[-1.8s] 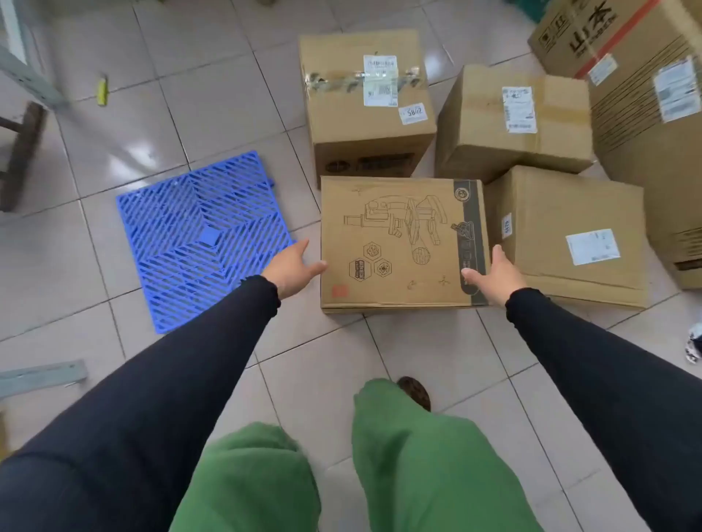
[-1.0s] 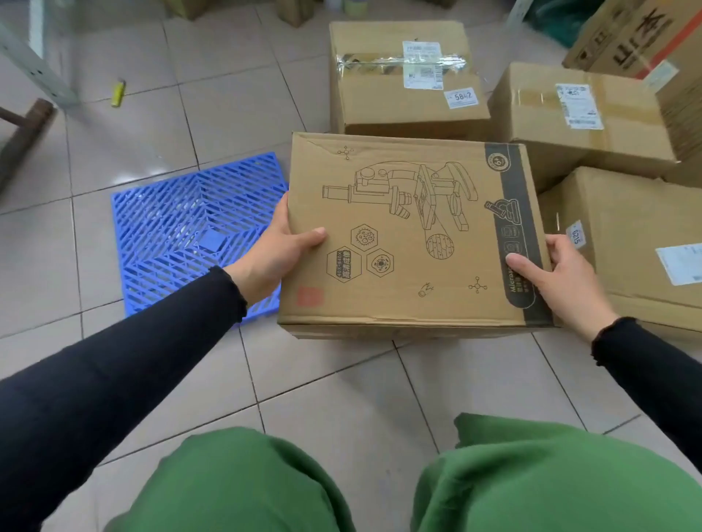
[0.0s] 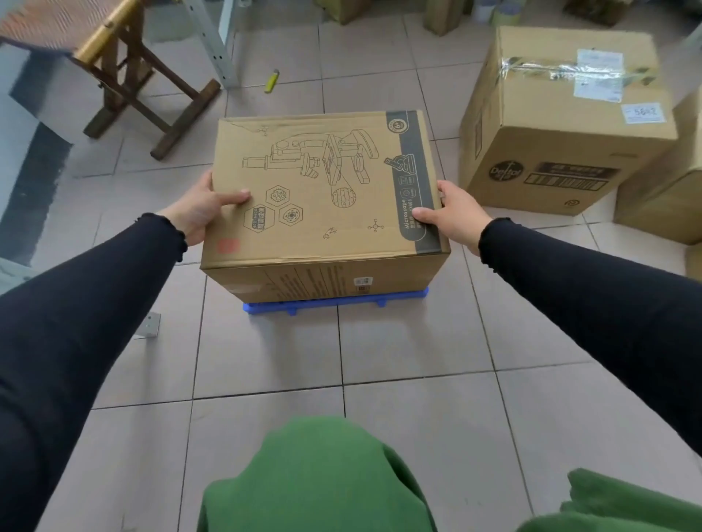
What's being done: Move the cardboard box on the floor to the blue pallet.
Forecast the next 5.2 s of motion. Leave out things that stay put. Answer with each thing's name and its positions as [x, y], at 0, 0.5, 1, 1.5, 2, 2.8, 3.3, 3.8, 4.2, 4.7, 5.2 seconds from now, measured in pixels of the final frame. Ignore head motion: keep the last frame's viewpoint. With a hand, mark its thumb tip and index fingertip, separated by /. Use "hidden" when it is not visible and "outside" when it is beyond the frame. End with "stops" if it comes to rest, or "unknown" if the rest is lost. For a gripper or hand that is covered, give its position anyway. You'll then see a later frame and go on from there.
cardboard box with microscope drawing: [326, 203] [321, 206] [320, 267] stops
creased cardboard box with white label: [694, 261] [694, 261] [694, 261] [694, 261] outside outside [418, 65] [305, 135] [308, 144] [315, 204] [315, 204]
left hand: [250, 198]/[238, 177] [264, 198]/[230, 151] [526, 159]/[529, 105] outside outside outside [332, 48]/[279, 15] [214, 108]/[193, 96] [222, 118]/[180, 91] [471, 64]/outside outside
right hand: [411, 211]/[420, 192] [425, 209]/[437, 186] [663, 226]/[692, 180] outside outside outside [594, 127]/[640, 71] [430, 140]/[446, 110] [427, 148]/[447, 123] [643, 148]/[664, 106] outside

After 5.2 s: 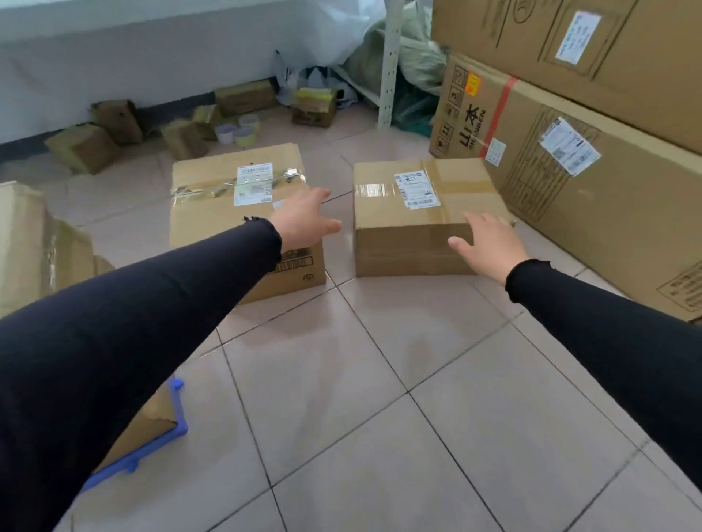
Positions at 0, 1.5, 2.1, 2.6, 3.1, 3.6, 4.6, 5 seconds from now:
cardboard box with brown tape: [428, 214] [290, 38] outside outside outside outside stops
Dettol cardboard box: [244, 214] [244, 214] [244, 214] [244, 214] [244, 214] [244, 214] [252, 224] [263, 207]
left hand: [340, 221]/[326, 188] outside unknown
right hand: [452, 237]/[468, 214] [385, 87]/[427, 52] outside outside outside [189, 199]/[199, 133] [299, 254]/[309, 228] [304, 231]/[318, 211]

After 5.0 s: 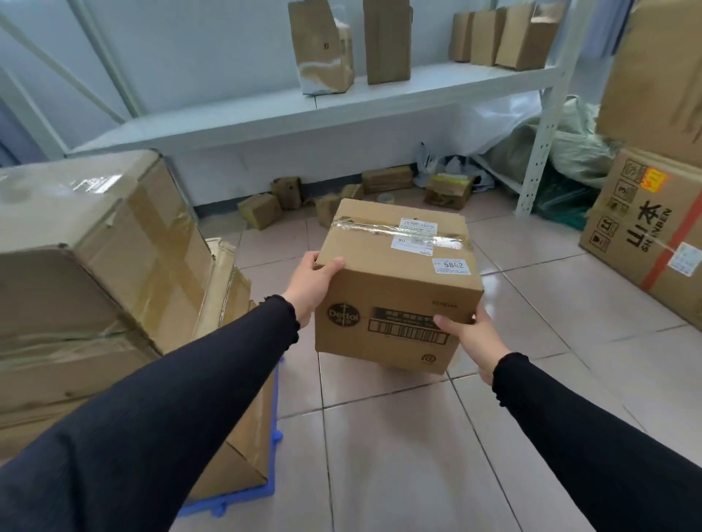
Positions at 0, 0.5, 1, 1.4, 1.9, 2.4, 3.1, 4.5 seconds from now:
Dettol cardboard box: [397, 285] outside outside outside outside outside stops
left hand: [340, 257]/[331, 258] outside unknown
right hand: [434, 317]/[450, 298] outside outside outside outside outside/[48, 165] outside/[51, 193] [128, 388]/[165, 334]

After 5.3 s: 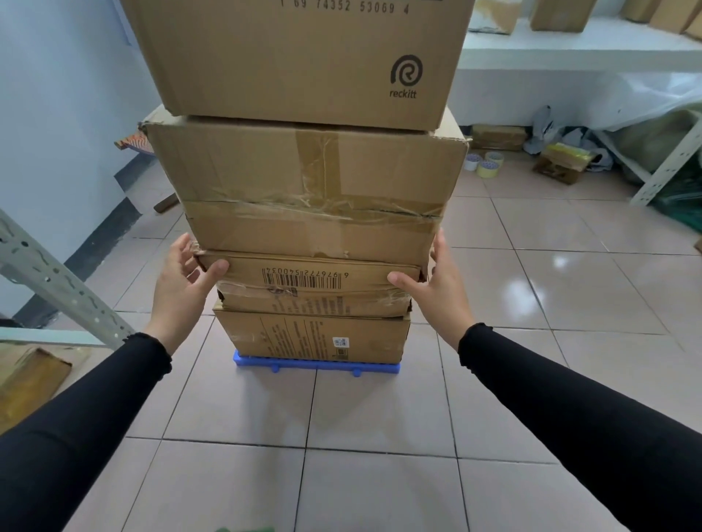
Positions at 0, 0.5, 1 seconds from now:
left hand: [227, 261]/[198, 237] [251, 303]/[238, 285] [251, 305]/[240, 288]
right hand: [387, 273]/[431, 231] [382, 315]/[394, 293] [385, 311]/[396, 292]

